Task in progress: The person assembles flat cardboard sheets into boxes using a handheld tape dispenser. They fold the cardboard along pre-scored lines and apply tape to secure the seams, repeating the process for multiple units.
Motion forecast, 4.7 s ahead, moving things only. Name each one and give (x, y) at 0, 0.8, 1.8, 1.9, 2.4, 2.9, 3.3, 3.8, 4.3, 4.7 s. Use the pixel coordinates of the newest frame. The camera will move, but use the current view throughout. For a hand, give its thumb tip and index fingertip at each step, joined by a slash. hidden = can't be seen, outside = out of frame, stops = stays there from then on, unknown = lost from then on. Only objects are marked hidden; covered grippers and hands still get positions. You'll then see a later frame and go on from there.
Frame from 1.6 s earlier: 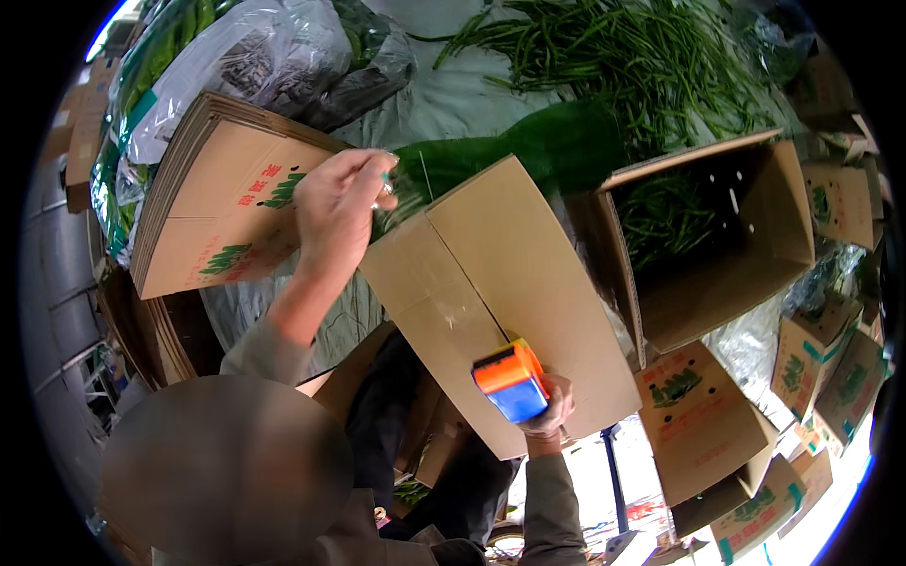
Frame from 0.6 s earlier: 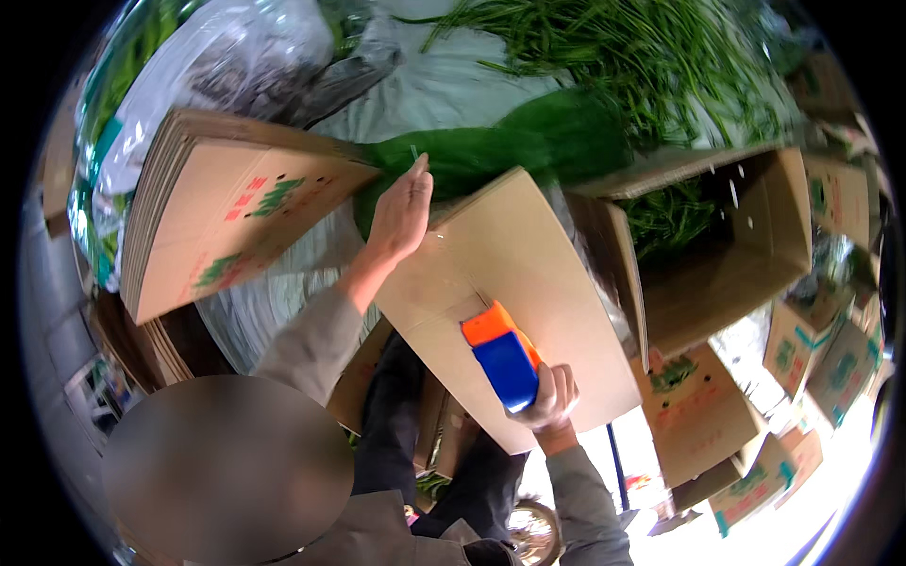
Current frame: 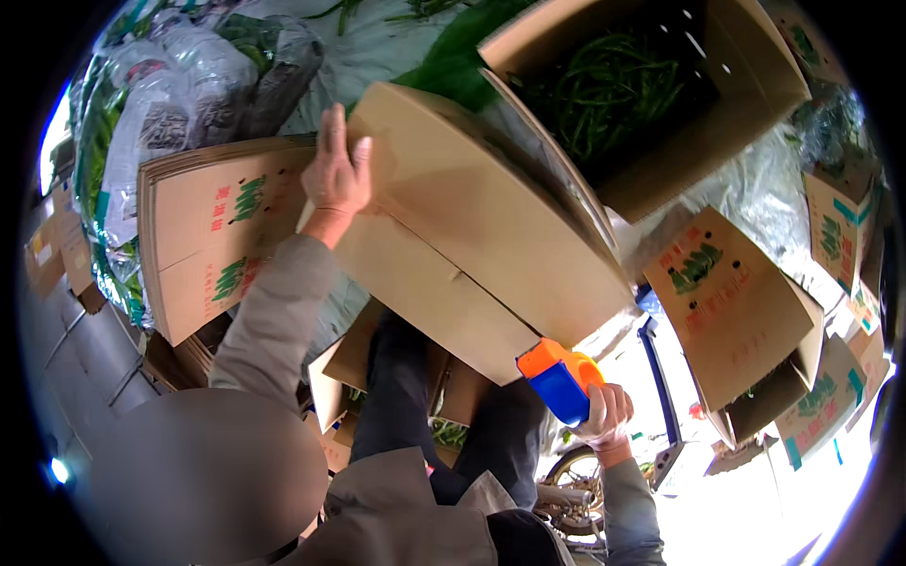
orange and blue tape dispenser: (561, 379) (613, 408) hidden hidden (520, 368) (369, 245) (308, 224) (491, 214) (555, 226) hidden
printed cardboard box: (467, 241) (472, 249) (463, 223) (453, 215) (317, 173) (305, 195) (297, 186) (297, 186) (392, 179) (408, 187)
left hand: (367, 138)/(336, 104) (350, 134)/(332, 106) (369, 130)/(343, 124) (370, 102)/(345, 95) (362, 166)/(408, 155) (307, 252)/(341, 236) (270, 232)/(286, 221) (254, 212)/(266, 214) (310, 208)/(321, 211) (302, 186)/(344, 181)
right hand: (572, 395)/(591, 385) (622, 416)/(638, 412) (531, 323)/(544, 307) (509, 327)/(519, 309) (519, 397)/(538, 377) (405, 247)/(374, 209) (345, 221)/(308, 187) (531, 247)/(500, 186) (578, 250)/(580, 227) (516, 191)/(527, 182)

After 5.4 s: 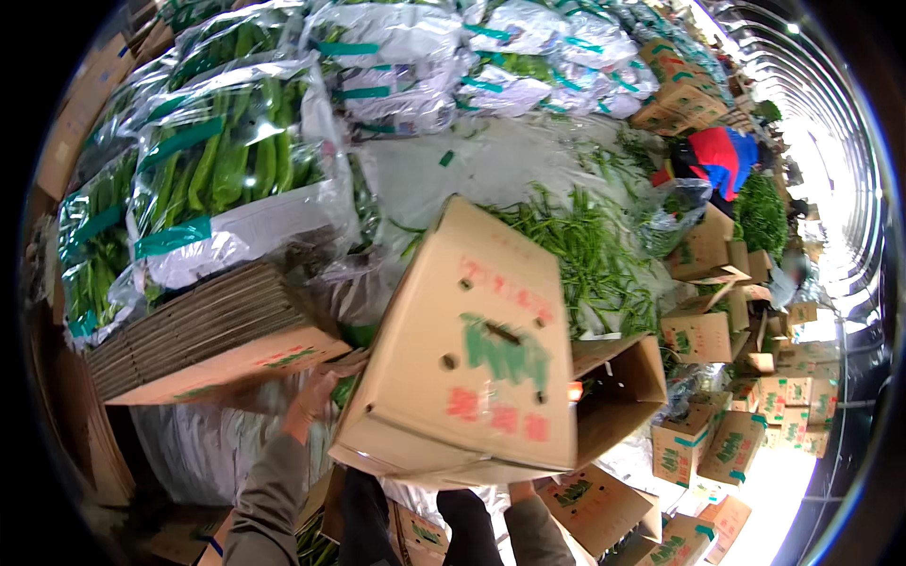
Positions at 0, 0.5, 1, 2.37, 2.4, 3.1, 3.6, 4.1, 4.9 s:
orange and blue tape dispenser: hidden (493, 449) (470, 429) (404, 404) (403, 403) (420, 389) (447, 408) (445, 406) (497, 444)
printed cardboard box: (467, 347) (431, 394) (412, 393) (438, 386) (438, 386) (438, 386) (438, 386) (429, 388) (428, 391)
left hand: (332, 370)/(363, 366) (388, 421)/(368, 396) (438, 404)/(441, 397) (370, 385)/(376, 387) (367, 384)/(373, 386) (381, 342)/(391, 354) (358, 344)/(366, 353) (359, 363)/(337, 346) (380, 340)/(370, 348)
right hand: (512, 438)/(530, 428) (488, 465)/(507, 441) (466, 438)/(490, 417) (431, 432)/(436, 398) (429, 432)/(433, 398) (431, 417)/(452, 391) (462, 428)/(474, 405) (458, 423)/(473, 405) (510, 461)/(512, 452)

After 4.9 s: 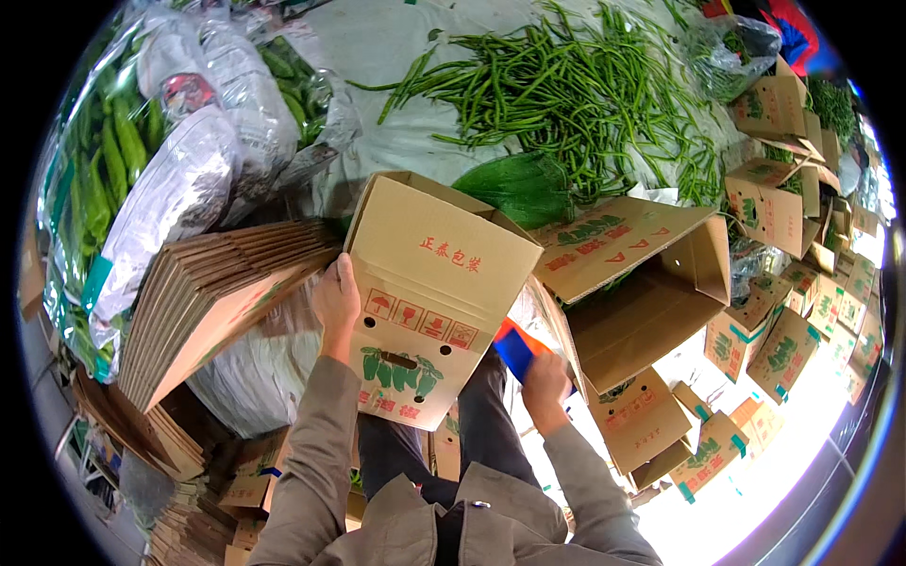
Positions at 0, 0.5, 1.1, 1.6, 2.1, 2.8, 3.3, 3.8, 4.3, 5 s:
orange and blue tape dispenser: (520, 351) (518, 340) (517, 325) (537, 311) (489, 354) (469, 310) (480, 298) (552, 313) (556, 319) (559, 326)
printed cardboard box: (425, 297) (427, 294) (440, 240) (441, 203) (419, 197) (419, 197) (455, 199) (425, 184) (434, 187) (397, 199)
left hand: (344, 255)/(345, 258) (308, 280)/(338, 270) (318, 303)/(324, 274) (331, 247)/(310, 232) (426, 332)/(443, 325) (286, 197)/(298, 198) (335, 205)/(313, 193) (331, 160)/(311, 158) (382, 197)/(366, 185) (331, 252)/(296, 261)
right hand: (535, 372)/(537, 363) (513, 307)/(520, 306) (497, 340)/(507, 328) (523, 347)/(558, 312) (510, 358)/(528, 347) (487, 337)/(502, 315) (503, 315)/(515, 302) (576, 337)/(589, 316) (498, 269)/(522, 260) (559, 350)/(575, 343)

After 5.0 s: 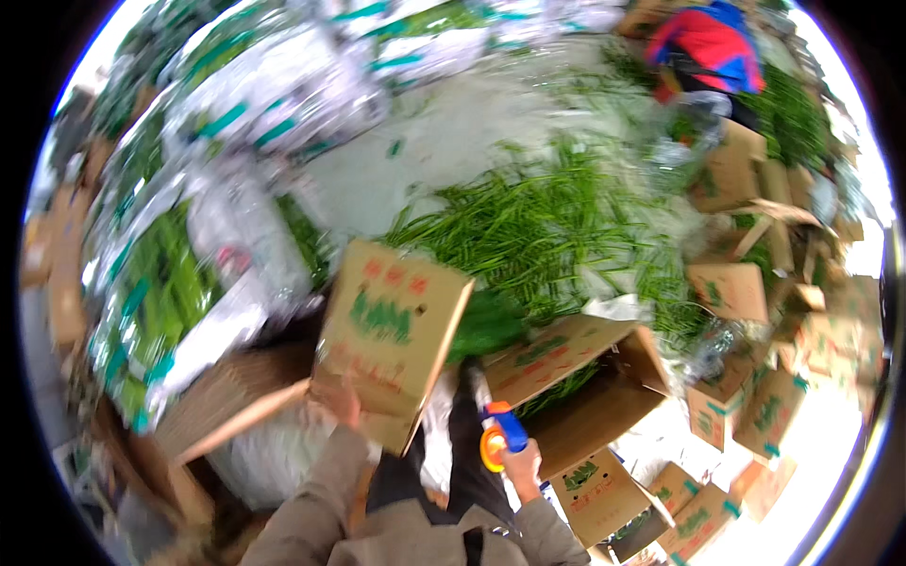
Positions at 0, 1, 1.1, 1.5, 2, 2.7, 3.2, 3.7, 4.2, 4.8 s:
orange and blue tape dispenser: (501, 433) (583, 422) (576, 433) (595, 392) (459, 418) (378, 453) (324, 456) (396, 467) (524, 514) (522, 528)
printed cardboard box: (389, 340) (485, 84) (542, 47) (609, 58) stops
printed cardboard box: (248, 417) (248, 417) (248, 417) (248, 417) (229, 443) (232, 453) (263, 452) (301, 479) (406, 495) (415, 495)
left hand: (339, 380)/(315, 383) outside outside (425, 392)/(426, 386) (255, 415)/(260, 417) (261, 435)/(251, 449) (264, 462)/(267, 462) (299, 490)/(301, 488) (354, 480)/(331, 477) (293, 452)/(292, 437)
right hand: (500, 450)/(516, 445) (577, 429)/(579, 431) (573, 428)/(579, 429) (597, 407)/(594, 403) (470, 434)/(474, 426) (376, 453)/(374, 447) (328, 469)/(332, 438) (408, 481)/(405, 470) (518, 524)/(532, 516) (518, 538)/(517, 536)

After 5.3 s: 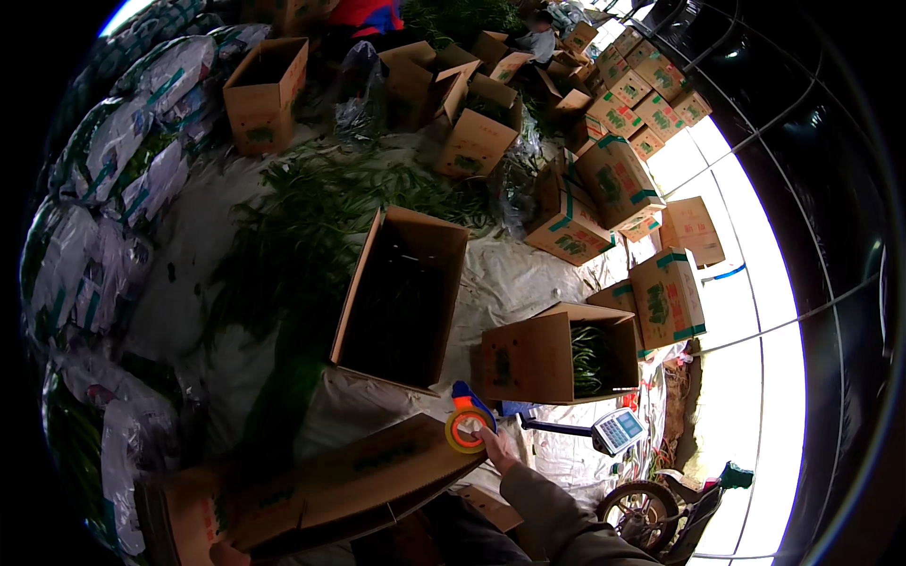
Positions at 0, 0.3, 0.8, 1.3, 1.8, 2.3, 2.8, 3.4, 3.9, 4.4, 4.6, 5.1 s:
orange and blue tape dispenser: (470, 422) (438, 418) (461, 436) (384, 498) (430, 487) (385, 475) (376, 476) (388, 493) (416, 486) (405, 495) stops
printed cardboard box: (354, 484) (350, 494) (359, 484) (356, 485) (333, 471) (303, 481) (311, 481) (314, 484) (316, 483) (309, 480) (307, 477) (328, 477)
left hand: (244, 549)/(234, 539) (246, 515)/(239, 511) (291, 492)/(271, 485) (331, 514)/(306, 500) (330, 507)/(314, 471) (258, 478)/(260, 472) (270, 461)/(256, 466) (270, 464)/(258, 466) (270, 462)/(262, 464) (266, 463)/(253, 461) (276, 472)/(256, 465) (369, 506)/(365, 501)
right hand: (479, 428)/(478, 436) (448, 428)/(446, 435) (459, 454)/(454, 439) (392, 501)/(395, 477) (443, 485)/(429, 478) (397, 475)/(380, 454) (384, 490)/(377, 458) (393, 497)/(395, 480) (405, 486)/(414, 477) stops

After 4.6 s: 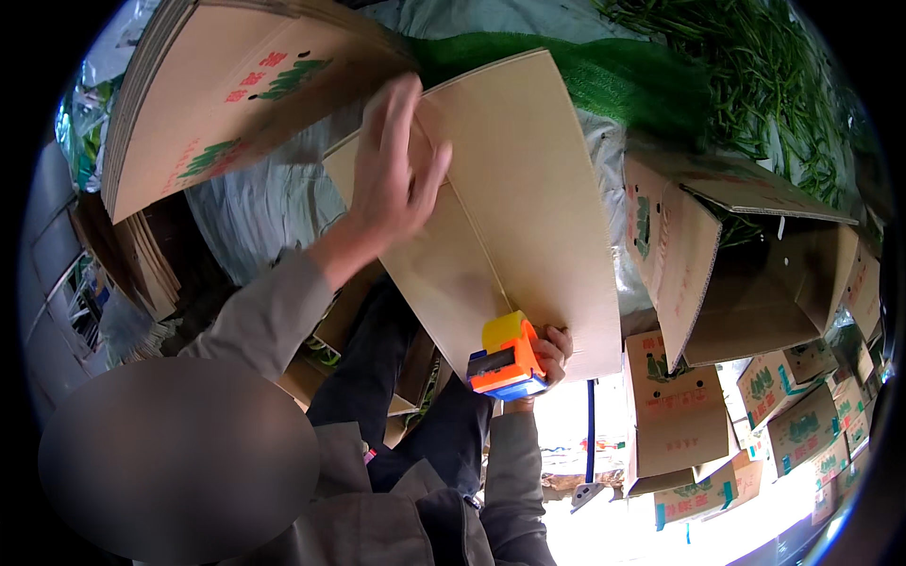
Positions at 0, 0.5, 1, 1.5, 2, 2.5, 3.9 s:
orange and blue tape dispenser: (508, 359) (509, 362) (514, 363) (516, 361) (491, 352) (491, 314) (532, 428)
printed cardboard box: (481, 226) (478, 221) (477, 221) (477, 223) (482, 215) (477, 216) (514, 253)
left hand: (444, 144)/(426, 93) (489, 381)/(489, 352) (508, 406)/(502, 367) (519, 411)/(505, 382) (430, 231)/(412, 242) (374, 22)/(362, 58) (476, 103)/(466, 37)
right hand: (519, 346)/(539, 360) (519, 359)/(537, 362) (524, 350)/(537, 362) (521, 344)/(536, 358) (513, 344)/(528, 361) (498, 335)/(531, 345) (540, 440)/(555, 447)

